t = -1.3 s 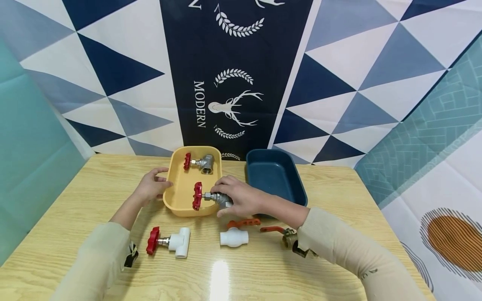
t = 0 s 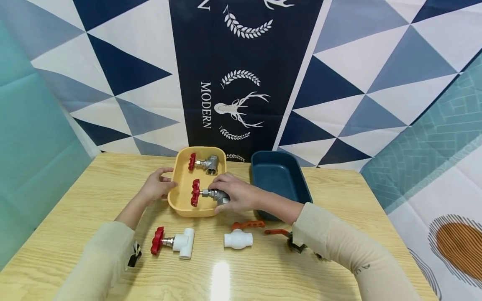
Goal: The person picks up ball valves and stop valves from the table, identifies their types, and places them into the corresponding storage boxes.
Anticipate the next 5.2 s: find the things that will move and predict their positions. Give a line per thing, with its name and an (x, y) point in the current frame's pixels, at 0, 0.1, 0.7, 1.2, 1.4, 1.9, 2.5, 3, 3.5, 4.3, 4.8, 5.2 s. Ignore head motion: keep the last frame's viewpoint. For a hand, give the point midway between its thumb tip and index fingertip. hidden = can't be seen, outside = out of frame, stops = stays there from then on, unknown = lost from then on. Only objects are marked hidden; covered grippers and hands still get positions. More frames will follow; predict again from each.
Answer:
metal stop valve with red handwheel: (211, 194) (210, 193) (207, 189) (206, 188) (205, 186) (205, 185) (202, 182) (201, 181) (201, 179) stops
right hand: (219, 200) (219, 199) (216, 195) (215, 193) (214, 192) (213, 190) (210, 188) (208, 186) stops

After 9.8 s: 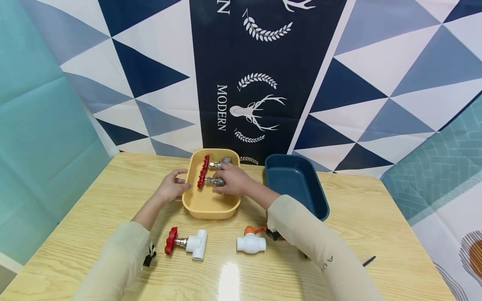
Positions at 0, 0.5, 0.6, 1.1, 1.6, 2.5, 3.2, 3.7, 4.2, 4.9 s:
right hand: (221, 185) (221, 186) (221, 186) (219, 188) (220, 189) (219, 198) (216, 205) (211, 215) (206, 225) (200, 235)

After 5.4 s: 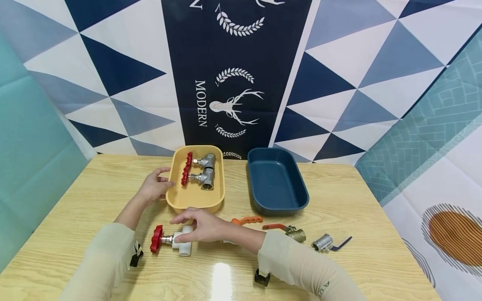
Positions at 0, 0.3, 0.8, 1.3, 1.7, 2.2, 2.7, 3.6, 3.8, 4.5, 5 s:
white plastic stop valve with red handwheel: (173, 240) (173, 240) (173, 240) (173, 240) (173, 241) (173, 241) (170, 243) (174, 241) (176, 241) (182, 234) (186, 230)
right hand: (181, 232) (180, 235) (178, 240) (177, 245) (176, 247) (175, 247) (173, 248) (176, 247) (179, 246) (184, 239) (187, 235)

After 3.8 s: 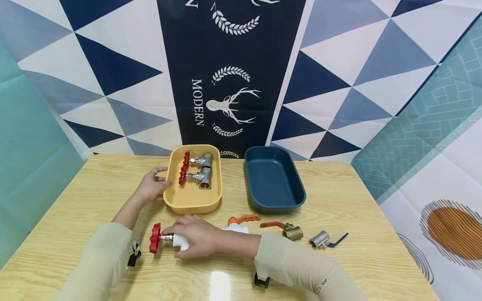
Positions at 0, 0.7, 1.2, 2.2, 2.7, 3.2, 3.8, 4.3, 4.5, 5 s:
white plastic stop valve with red handwheel: (174, 239) (180, 232) (183, 228) (190, 220) (191, 218) (193, 212) (195, 206) (196, 202) (197, 201) (198, 199)
right hand: (176, 245) (182, 237) (185, 234) (191, 225) (193, 223) (195, 217) (198, 211) (199, 207) (199, 206) (200, 203)

